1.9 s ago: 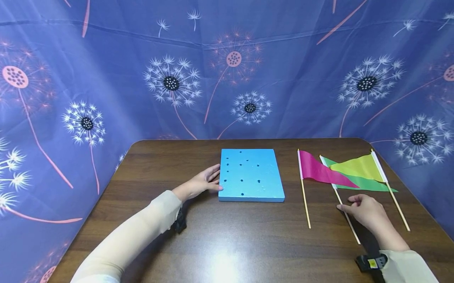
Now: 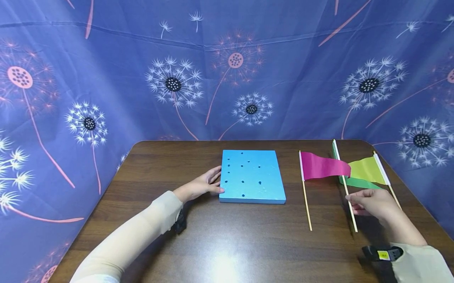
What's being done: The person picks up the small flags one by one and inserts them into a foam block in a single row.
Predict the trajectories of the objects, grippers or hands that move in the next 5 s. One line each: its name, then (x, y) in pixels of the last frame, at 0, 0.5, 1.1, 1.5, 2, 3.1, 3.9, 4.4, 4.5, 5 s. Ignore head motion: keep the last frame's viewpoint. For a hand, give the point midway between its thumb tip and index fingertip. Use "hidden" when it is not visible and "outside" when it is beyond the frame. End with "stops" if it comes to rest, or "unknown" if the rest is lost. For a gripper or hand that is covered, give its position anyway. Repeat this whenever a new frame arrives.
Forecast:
green pennant flag: (354, 182) (335, 142) (329, 131) (317, 119) (299, 108) (275, 111) (273, 119) (267, 123) stops
right hand: (355, 202) (349, 184) (342, 174) (331, 163) (311, 155) (280, 155) (274, 157) (270, 161) stops

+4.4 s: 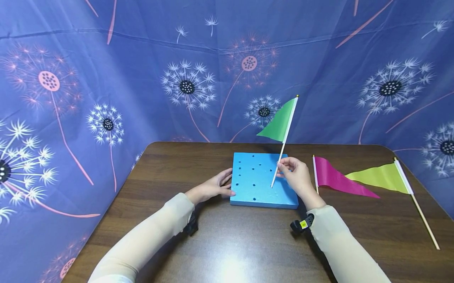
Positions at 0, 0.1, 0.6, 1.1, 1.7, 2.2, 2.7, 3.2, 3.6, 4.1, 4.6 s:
right hand: (283, 165) (283, 165) (283, 166) (282, 165) (285, 163) (290, 165) (298, 169) (307, 174) (315, 181) (321, 196) (325, 206)

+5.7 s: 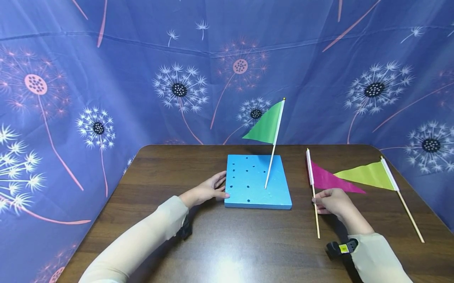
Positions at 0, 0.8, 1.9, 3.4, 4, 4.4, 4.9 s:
pink pennant flag: (323, 178) (316, 152) (307, 132) (269, 125) (256, 126) (250, 129) (240, 129)
right hand: (321, 203) (325, 186) (313, 166) (268, 157) (257, 156) (254, 159) (253, 158)

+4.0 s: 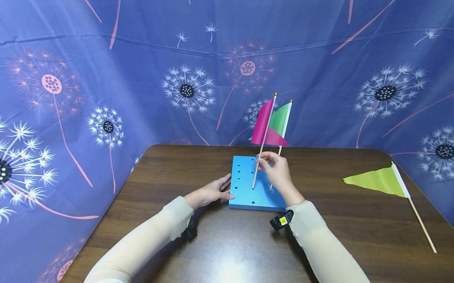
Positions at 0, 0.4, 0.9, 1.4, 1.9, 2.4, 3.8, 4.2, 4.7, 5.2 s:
pink pennant flag: (262, 128) (256, 130) (246, 131) stops
right hand: (262, 158) (260, 160) (258, 160) (258, 161) (258, 161) (263, 160) (292, 165) (301, 165) (311, 164) (320, 167)

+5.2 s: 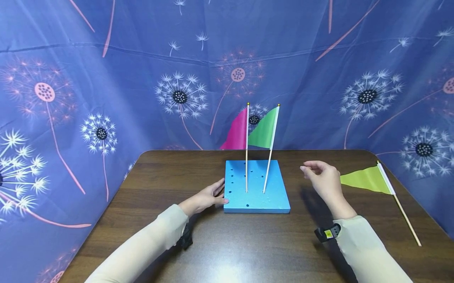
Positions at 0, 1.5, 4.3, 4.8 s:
right hand: (309, 167) (370, 181) unknown

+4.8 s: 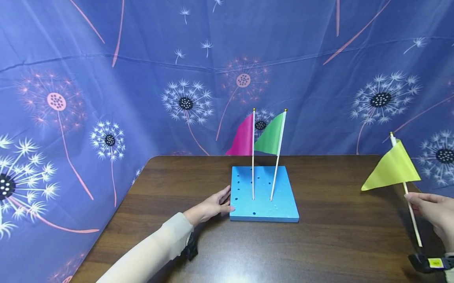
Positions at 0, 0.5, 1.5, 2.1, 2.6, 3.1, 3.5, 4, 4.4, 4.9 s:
yellow pennant flag: hidden (363, 153) (327, 147) (291, 146) (274, 146) (266, 141) (258, 140) (246, 138) (240, 138) (226, 142)

